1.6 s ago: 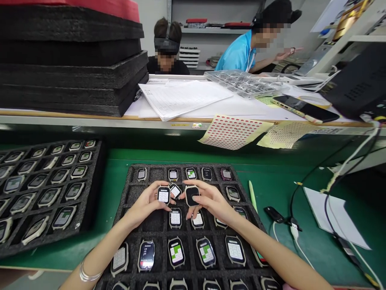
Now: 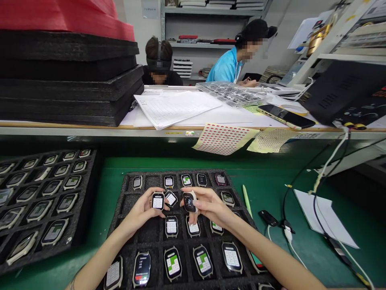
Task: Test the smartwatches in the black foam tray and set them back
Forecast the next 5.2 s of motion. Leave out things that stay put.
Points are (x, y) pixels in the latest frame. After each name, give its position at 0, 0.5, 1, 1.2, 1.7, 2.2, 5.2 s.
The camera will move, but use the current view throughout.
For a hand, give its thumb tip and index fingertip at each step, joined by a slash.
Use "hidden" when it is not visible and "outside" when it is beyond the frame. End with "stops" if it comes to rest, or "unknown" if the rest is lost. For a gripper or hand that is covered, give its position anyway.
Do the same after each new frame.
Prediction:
right hand: (195, 201)/(182, 189) (195, 202)/(182, 189) (195, 202)/(182, 190) (195, 203)/(182, 191) (188, 204)/(178, 191) (187, 206)/(177, 188) unknown

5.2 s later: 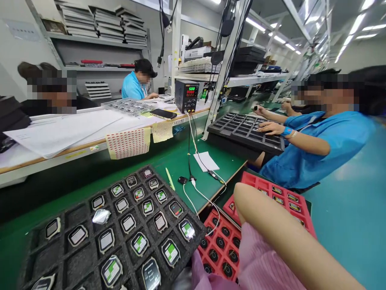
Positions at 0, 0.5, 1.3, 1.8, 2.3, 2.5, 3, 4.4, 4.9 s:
smartwatch with pale case: hidden hidden (85, 218) (87, 220) (84, 221) (84, 223) (81, 222) (47, 247) (49, 247)
smartwatch with pale case: hidden hidden (127, 194) (126, 198) (127, 201) (127, 203) (123, 206) (78, 211) (78, 211)
smartwatch with pale case: (53, 228) (53, 228) (53, 228) (53, 228) (53, 228) (53, 228) (53, 228) (53, 228) (52, 220)
smartwatch with pale case: (98, 201) (98, 201) (98, 201) (98, 201) (98, 201) (98, 201) (98, 201) (97, 198) (101, 193)

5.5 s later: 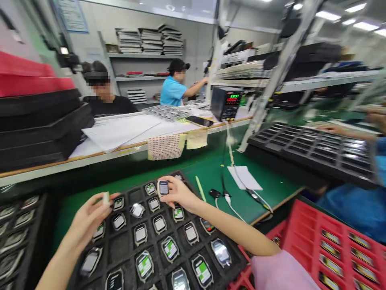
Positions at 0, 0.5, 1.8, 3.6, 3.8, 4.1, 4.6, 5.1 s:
smartwatch with pale case: (106, 199) (119, 220) (113, 232) hidden hidden (112, 217) (107, 218) (105, 218)
smartwatch with pale case: (163, 188) (156, 197) hidden (152, 191) (150, 197) (152, 203) (147, 207) (148, 209)
left hand: (113, 203)/(109, 195) (131, 228)/(138, 205) (132, 221)/(139, 208) unknown
right hand: (162, 202)/(160, 181) (158, 190)/(155, 188) unknown

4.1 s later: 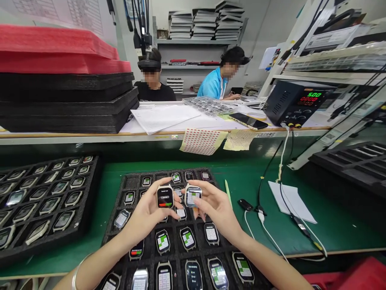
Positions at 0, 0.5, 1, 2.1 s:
smartwatch with pale case: (194, 197) (190, 199) (191, 201) (185, 204)
left hand: (176, 205)/(174, 177) (173, 202)/(169, 175) (166, 194)/(168, 175) (169, 198)/(168, 179)
right hand: (193, 197)/(188, 182) (191, 202)/(186, 182) (193, 205)/(187, 184) (189, 213)/(182, 187)

